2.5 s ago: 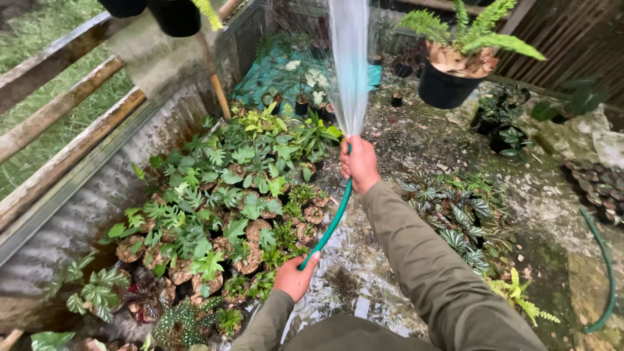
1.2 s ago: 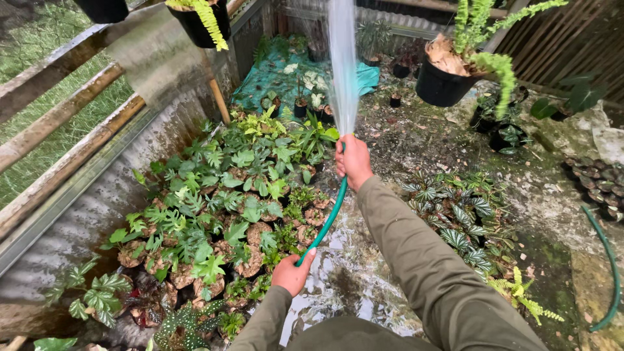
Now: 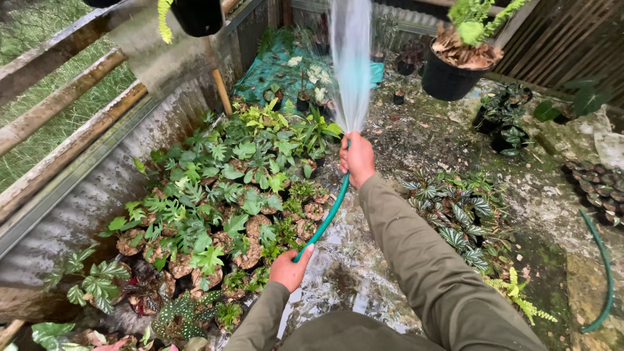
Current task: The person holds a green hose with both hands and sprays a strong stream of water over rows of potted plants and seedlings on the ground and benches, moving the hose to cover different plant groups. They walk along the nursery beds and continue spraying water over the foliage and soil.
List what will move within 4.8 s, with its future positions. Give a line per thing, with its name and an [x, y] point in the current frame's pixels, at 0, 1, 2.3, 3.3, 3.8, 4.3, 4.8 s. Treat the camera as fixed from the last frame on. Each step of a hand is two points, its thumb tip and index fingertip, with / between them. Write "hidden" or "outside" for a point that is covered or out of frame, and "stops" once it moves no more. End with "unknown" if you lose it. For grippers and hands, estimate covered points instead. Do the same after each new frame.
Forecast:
green garden hose: [333, 211] [339, 213] [325, 213] [317, 213] stops
left hand: [311, 249]/[298, 266] [315, 251]/[303, 267] [300, 251]/[290, 255] [295, 249]/[286, 267] stops
right hand: [349, 134]/[346, 147] [359, 136]/[355, 148] [345, 138]/[341, 150] [333, 136]/[330, 149] stops

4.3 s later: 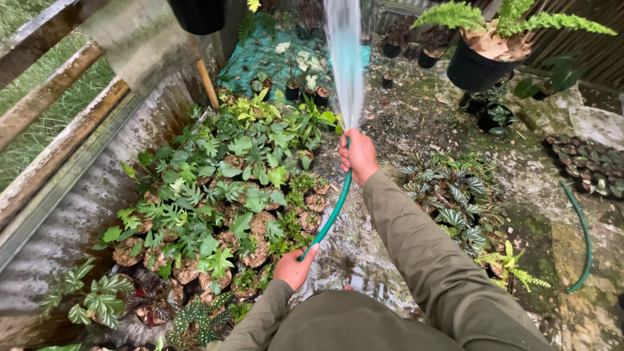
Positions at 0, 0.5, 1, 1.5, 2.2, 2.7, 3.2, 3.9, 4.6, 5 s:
green garden hose: [336, 211] [338, 208] [347, 209] [352, 210] stops
left hand: [316, 248]/[305, 265] [318, 247]/[308, 264] [324, 246]/[313, 262] [328, 246]/[316, 260] [329, 242]/[316, 258] [327, 243]/[315, 258] [326, 241]/[313, 258] [326, 236]/[314, 241] [326, 238]/[311, 243] [326, 240]/[312, 249]
right hand: [348, 132]/[344, 144] [348, 129]/[345, 141] [367, 131]/[362, 143] [373, 133]/[369, 145] [376, 131]/[371, 143] [374, 133]/[370, 145] [377, 133]/[371, 144] [380, 131]/[374, 142] stops

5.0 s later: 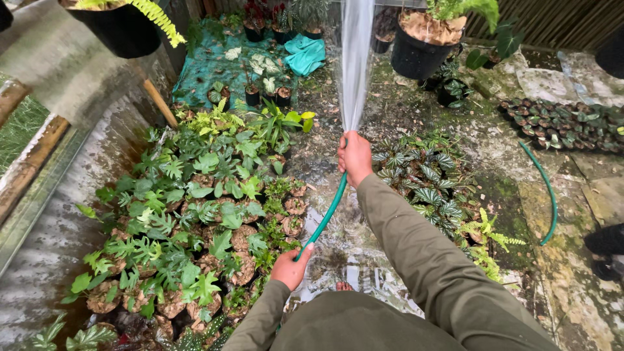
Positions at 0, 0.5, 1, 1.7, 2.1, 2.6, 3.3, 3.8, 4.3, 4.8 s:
green garden hose: [331, 211] [332, 211] [332, 211] [333, 214] [331, 214] [331, 213] [328, 212] [335, 204] [342, 202] [343, 200]
left hand: [310, 249]/[299, 259] [310, 247]/[297, 254] [311, 248]/[296, 253] [311, 250]/[300, 270] [309, 252]/[299, 270] [308, 252]/[298, 268] [308, 247]/[295, 257] [316, 240]/[305, 257] [325, 235]/[314, 253] [327, 233]/[315, 249]

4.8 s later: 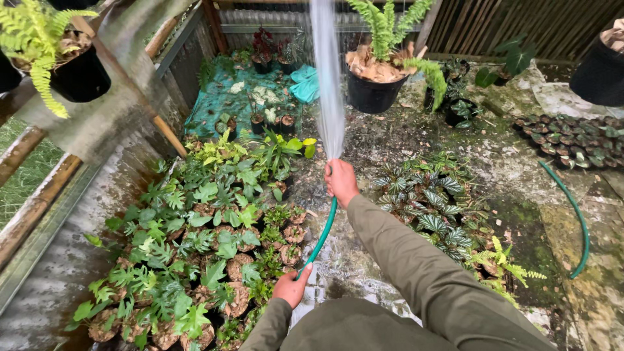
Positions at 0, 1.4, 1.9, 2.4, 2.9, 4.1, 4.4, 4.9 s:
green garden hose: [325, 233] [326, 231] [327, 233] [316, 231] [291, 232] [281, 230] stops
left hand: [310, 267]/[300, 283] [312, 264]/[297, 273] [314, 266]/[298, 275] [305, 267]/[292, 275] [281, 261]/[277, 278] [271, 256]/[263, 264] stops
right hand: [330, 162]/[329, 174] [331, 161]/[329, 172] [326, 162]/[325, 174] [309, 160]/[309, 172] [305, 150]/[299, 163] [296, 153]/[291, 163] [297, 155]/[292, 165] [299, 157]/[294, 168]

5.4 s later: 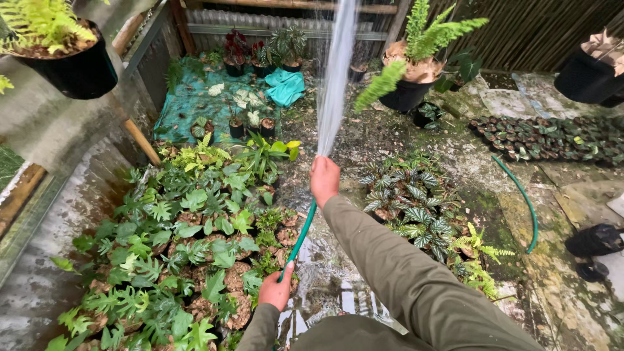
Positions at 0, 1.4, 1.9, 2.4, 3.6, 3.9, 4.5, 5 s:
green garden hose: [302, 235] [343, 274] [348, 286] stops
left hand: [292, 263]/[280, 272] [330, 311]/[317, 326] [334, 323]/[323, 344] [336, 326]/[326, 349] [340, 325]/[329, 349] [341, 326]/outside [343, 329]/outside [343, 330]/outside
right hand: [319, 156]/[313, 167] [335, 195]/[337, 208] [340, 205]/[343, 218] [334, 211]/[337, 222] [326, 210]/[331, 222] [327, 211]/[330, 223] stops

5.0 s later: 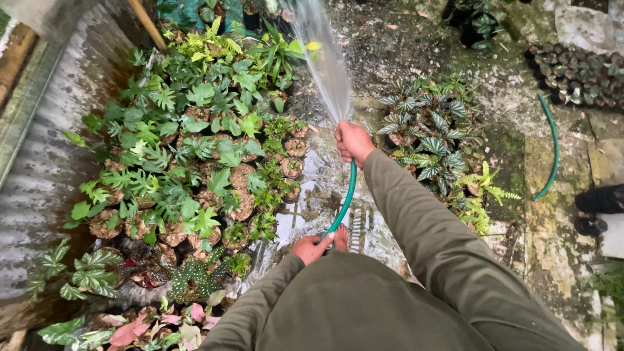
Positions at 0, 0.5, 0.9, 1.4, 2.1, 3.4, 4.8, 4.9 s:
green garden hose: [348, 201] [356, 205] [364, 205] [378, 205] [400, 199] [411, 186] [417, 181] [417, 181]
left hand: [333, 235]/[323, 251] [334, 236]/[319, 251] [338, 236]/[322, 251] [352, 234]/[335, 248] [370, 228]/[351, 241] [383, 211]/[362, 222] [384, 206]/[363, 215] [385, 206]/[365, 211]
right hand: [337, 126]/[340, 138] [367, 128]/[365, 140] [377, 131]/[374, 144] [394, 131]/[391, 144] [421, 134]/[418, 144] [448, 118]/[442, 129] [459, 113]/[452, 125] [458, 113]/[452, 125]

